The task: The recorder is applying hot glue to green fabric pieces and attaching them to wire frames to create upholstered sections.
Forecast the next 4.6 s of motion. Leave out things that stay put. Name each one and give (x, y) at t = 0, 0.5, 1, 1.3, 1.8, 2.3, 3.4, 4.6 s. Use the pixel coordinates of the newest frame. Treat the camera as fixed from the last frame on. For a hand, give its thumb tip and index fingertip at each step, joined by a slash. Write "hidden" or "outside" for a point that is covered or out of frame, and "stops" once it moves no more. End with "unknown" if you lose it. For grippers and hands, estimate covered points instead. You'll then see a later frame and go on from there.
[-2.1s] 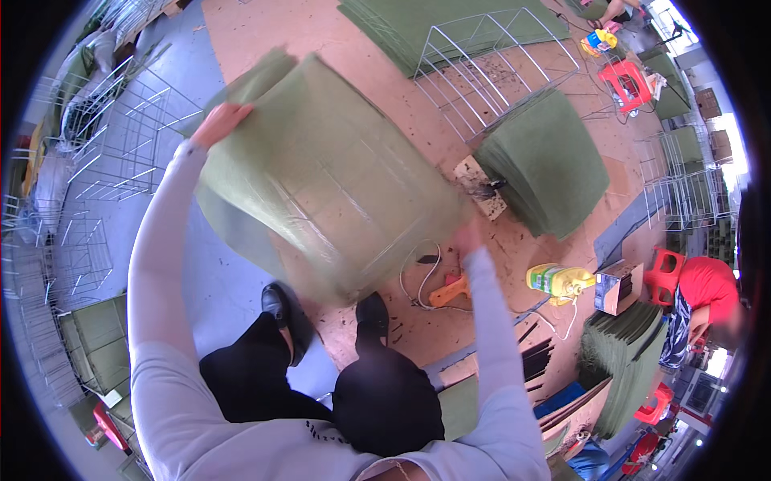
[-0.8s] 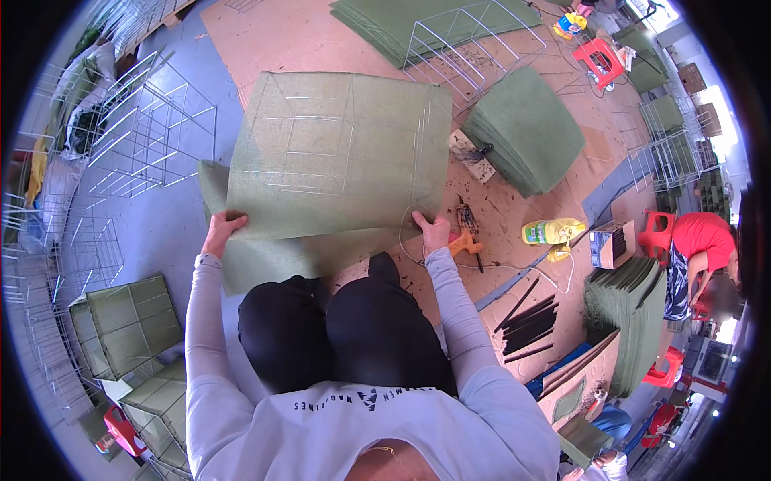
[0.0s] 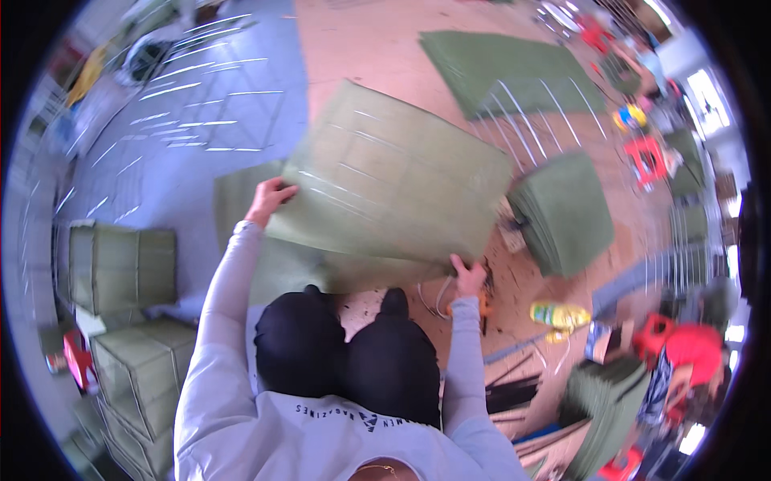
large green fabric sheet: (376, 198) (385, 195) (392, 191) (395, 189) (395, 188) (402, 188) (386, 196) (390, 194)
box-shaped wire frame: (388, 178) (396, 171) (414, 161) (416, 158) (415, 159) (417, 151) stops
left hand: (291, 189)/(291, 187) (292, 185)/(290, 183) (298, 163)/(299, 155) (302, 167)/(303, 158) (304, 167)/(305, 160) (431, 120)/(434, 114) (472, 144)/(467, 142) (459, 133)/(440, 132)
right hand: (450, 256)/(457, 254) (477, 254)/(475, 250) (509, 155)/(509, 145) (497, 159)/(501, 150) (476, 146)/(489, 141) (472, 154)/(495, 139) (461, 162)/(486, 147) (475, 144)/(483, 148)

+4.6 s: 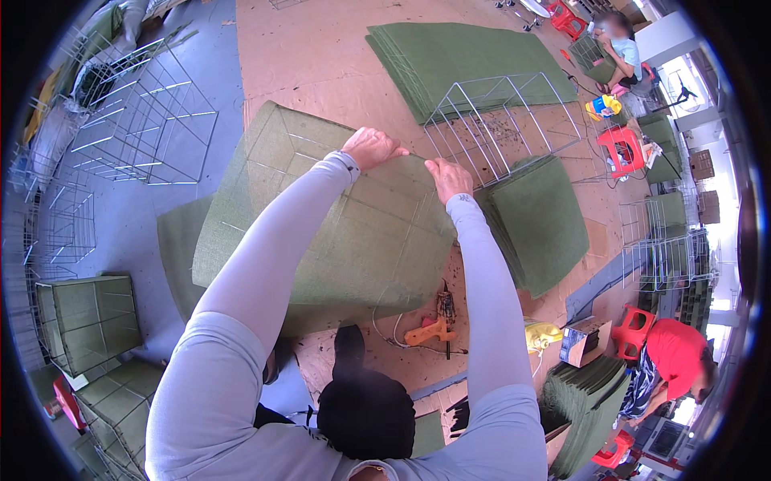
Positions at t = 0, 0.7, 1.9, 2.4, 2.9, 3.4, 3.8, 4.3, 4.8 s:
large green fabric sheet: (331, 228) (340, 224) (318, 238) (318, 241) (319, 233) (324, 235) (298, 244) (304, 239) (323, 224)
box-shaped wire frame: (337, 202) (337, 202) (323, 231) (313, 230) (319, 225) (329, 224) (291, 257) (296, 251) (315, 229)
left hand: (407, 152)/(386, 151) (410, 152)/(391, 150) (222, 242)/(208, 222) (237, 248)/(231, 226) (232, 235)/(231, 228) (229, 215)/(229, 212) (207, 189)/(206, 181) (213, 214)/(208, 212) (225, 199)/(219, 197)
right hand: (428, 162)/(438, 164) (431, 162)/(439, 168) (412, 288)/(416, 279) (419, 282)/(421, 282) (409, 283)/(415, 284) (422, 272)/(423, 273) (438, 207)/(441, 214) (430, 219)/(433, 222) (423, 253)/(428, 244)

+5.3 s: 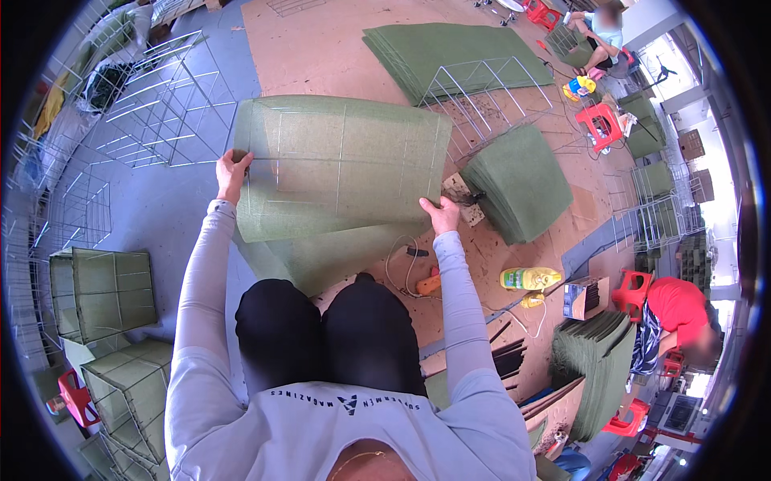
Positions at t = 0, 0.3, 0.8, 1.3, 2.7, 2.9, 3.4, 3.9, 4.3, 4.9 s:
large green fabric sheet: (337, 180) (341, 180) (336, 174) (339, 169) (337, 164) (339, 168) (342, 166) (339, 164) (337, 167) (336, 175)
box-shaped wire frame: (341, 164) (345, 160) (341, 151) (343, 145) (339, 140) (343, 139) (346, 139) (342, 140) (341, 150) (339, 161)
left hand: (254, 153)/(248, 156) (255, 152)/(248, 154) (257, 182)/(253, 185) (255, 169)/(250, 173) (258, 168)/(255, 165) (257, 170)/(251, 169) (259, 169)/(256, 169) (261, 169)/(259, 171) (251, 144)/(250, 144) (251, 176)/(247, 174)
right hand: (423, 201)/(428, 199) (425, 206)/(426, 203) (430, 190)/(431, 190) (430, 184)/(432, 186) (426, 182)/(434, 187) (422, 179)/(428, 178) (423, 183)/(431, 191) (422, 183)/(427, 189) (437, 161)/(441, 165) (435, 131)/(438, 130)

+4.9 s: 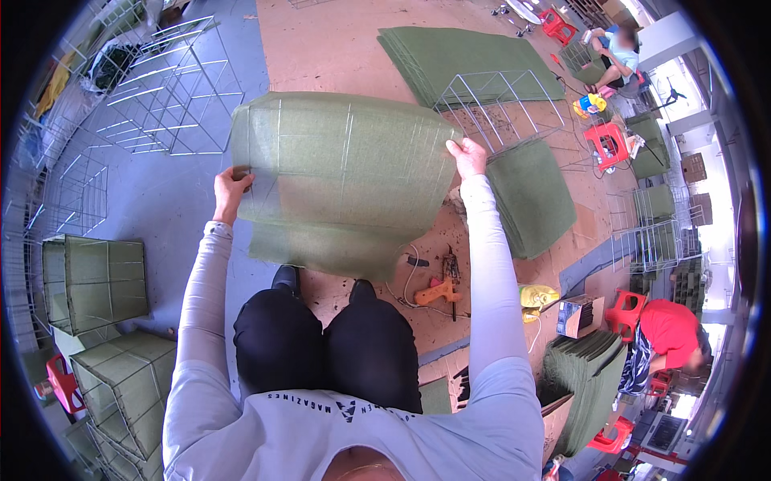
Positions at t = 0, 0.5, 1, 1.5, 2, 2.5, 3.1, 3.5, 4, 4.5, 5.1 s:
large green fabric sheet: (342, 180) (346, 179) (343, 173) (348, 179) (342, 163) (346, 151) (343, 141) (346, 138) (344, 131) (351, 123) (345, 172)
box-shaped wire frame: (346, 166) (350, 161) (345, 158) (351, 164) (345, 145) (347, 135) (345, 131) (348, 130) (346, 128) (353, 122) (347, 169)
left hand: (253, 174)/(249, 171) (253, 169)/(250, 167) (257, 165)/(254, 163) (259, 182)/(254, 183) (255, 158)/(252, 157) (256, 174)/(250, 173) (261, 169)/(257, 167) (261, 162)/(257, 162) (261, 147)/(257, 145) (264, 142)/(261, 141) (252, 159)/(247, 154)
right hand: (446, 143)/(449, 142) (442, 171)/(445, 166) (442, 184)/(443, 187) (438, 183)/(445, 188) (425, 199)/(432, 191) (427, 186)/(434, 191) (433, 185)/(434, 177) (428, 180)/(430, 174) (423, 166)/(426, 165) (435, 163)/(436, 157) (451, 146)/(449, 140)

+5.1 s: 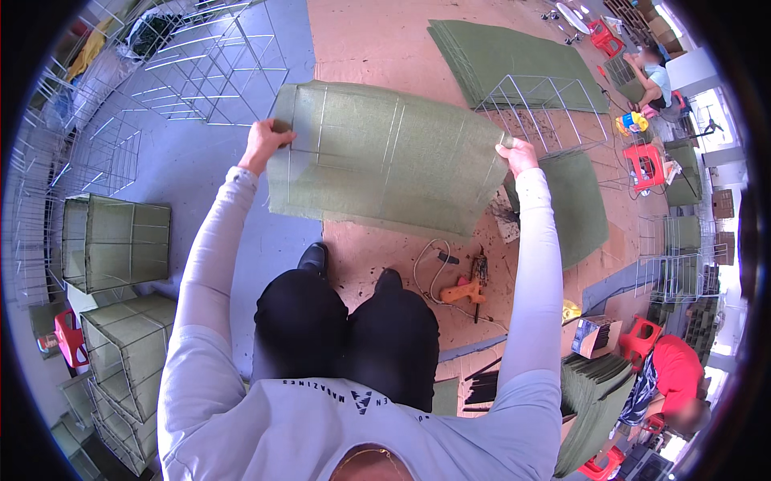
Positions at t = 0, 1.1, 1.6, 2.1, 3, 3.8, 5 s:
large green fabric sheet: (385, 159) (389, 131) (388, 119) (391, 116) (389, 112) (386, 148) (383, 149)
box-shaped wire frame: (388, 156) (389, 133) (390, 121) (394, 117) (389, 114) (389, 149) (385, 150)
left hand: (291, 135)/(287, 130) (300, 131)/(291, 124) (288, 152)/(282, 150) (294, 138)/(294, 137) (296, 134)/(294, 135) (287, 179)/(289, 175) (284, 174)/(283, 169)
right hand: (494, 145)/(492, 139) (473, 195)/(477, 205) (471, 184)/(473, 184) (473, 169)/(477, 167) (473, 164)/(477, 160) (467, 211)/(471, 208) (466, 206)/(484, 210)

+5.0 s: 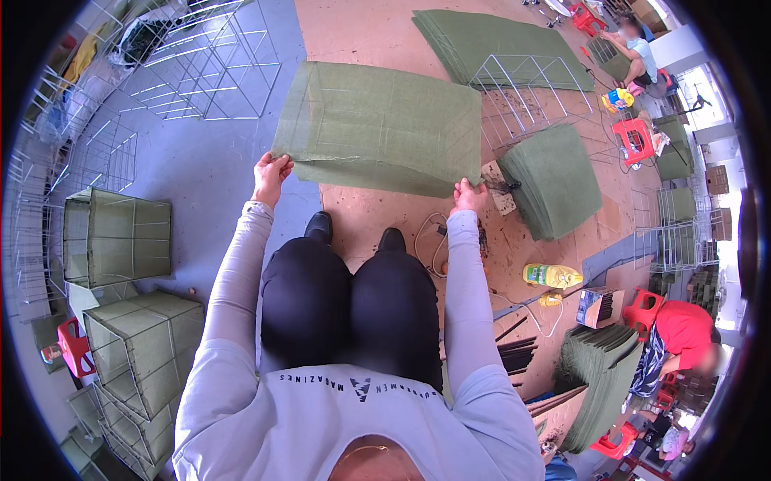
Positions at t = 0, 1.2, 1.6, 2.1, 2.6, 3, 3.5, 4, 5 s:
left hand: (285, 155)/(284, 151) (291, 149)/(291, 156) (350, 151)/(355, 161) (340, 182)/(339, 188) (359, 169)/(362, 172) (361, 199)/(362, 202) (380, 183)/(386, 166) (374, 179)/(387, 167) (394, 185)/(403, 176)
right hand: (463, 178)/(480, 182) (465, 177)/(467, 179) (465, 177)/(467, 179) (467, 177)/(467, 178) (467, 178)/(468, 180) (466, 178)/(467, 180) (465, 179)/(466, 182) (462, 183)/(463, 187) (476, 189)/(474, 192)

